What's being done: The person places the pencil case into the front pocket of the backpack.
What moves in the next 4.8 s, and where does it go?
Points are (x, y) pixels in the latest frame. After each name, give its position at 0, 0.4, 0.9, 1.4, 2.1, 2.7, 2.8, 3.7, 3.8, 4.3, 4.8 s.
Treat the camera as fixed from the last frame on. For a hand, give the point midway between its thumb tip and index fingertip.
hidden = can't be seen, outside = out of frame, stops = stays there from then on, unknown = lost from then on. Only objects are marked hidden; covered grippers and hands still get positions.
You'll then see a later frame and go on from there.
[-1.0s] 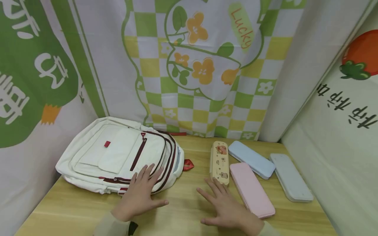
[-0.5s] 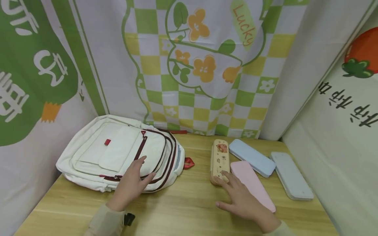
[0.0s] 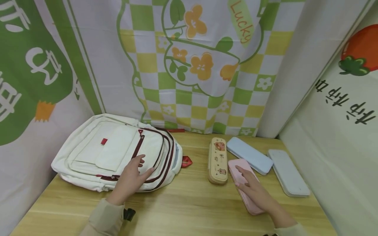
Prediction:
yellow cartoon pencil case: (218, 160) (218, 160) (218, 160) (218, 160) (218, 160) (218, 160) (218, 160) (214, 159) (213, 159) (209, 158) (201, 156)
left hand: (152, 161) (154, 161) (157, 161) (157, 163) (155, 167) (155, 169) (154, 169) (151, 164) (150, 163) (143, 158) (135, 154)
right hand: (238, 173) (247, 174) (251, 176) (249, 177) (229, 173) (227, 171) (227, 170) (224, 167) stops

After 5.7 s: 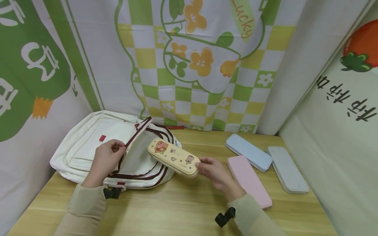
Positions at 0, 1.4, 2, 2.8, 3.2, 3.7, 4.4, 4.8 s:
yellow cartoon pencil case: (174, 157) (142, 160) (131, 162) (134, 162) stops
right hand: (199, 161) (164, 154) (153, 156) (159, 153) (181, 152) (211, 152) (245, 165) (257, 172)

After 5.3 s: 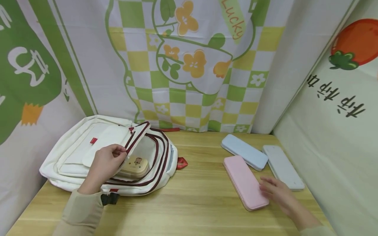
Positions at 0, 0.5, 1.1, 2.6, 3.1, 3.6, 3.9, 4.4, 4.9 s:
pink pencil case: (246, 182) (246, 182) (246, 182) (239, 174) (239, 173) (226, 167) (220, 159) (201, 156) (184, 152)
right hand: (263, 179) (263, 187) (258, 191) (262, 189) (259, 187) (250, 178) (242, 168) (226, 159) (209, 153)

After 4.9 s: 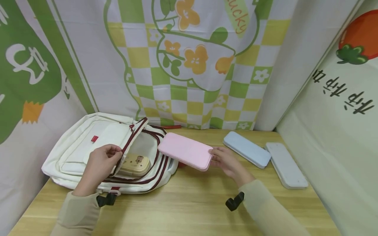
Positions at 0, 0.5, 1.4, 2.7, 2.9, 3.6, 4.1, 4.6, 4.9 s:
pink pencil case: (185, 151) (174, 151) (161, 149) (148, 145) (146, 146) (140, 144) (139, 145) (142, 145) (142, 145)
right hand: (211, 151) (199, 149) (185, 148) (170, 145) (169, 145) (162, 143) (160, 146) (170, 149) (182, 153)

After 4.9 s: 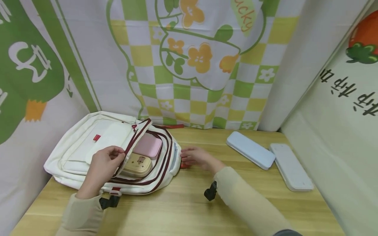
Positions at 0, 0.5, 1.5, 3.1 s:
right hand: (184, 152) (202, 148) (232, 141) (294, 161)

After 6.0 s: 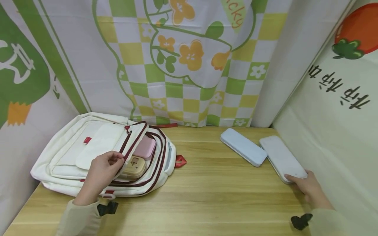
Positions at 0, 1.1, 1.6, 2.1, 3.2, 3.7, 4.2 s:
pale gray-white pencil case: hidden (286, 157) (290, 155) (273, 146) (219, 143) (206, 145) (187, 149)

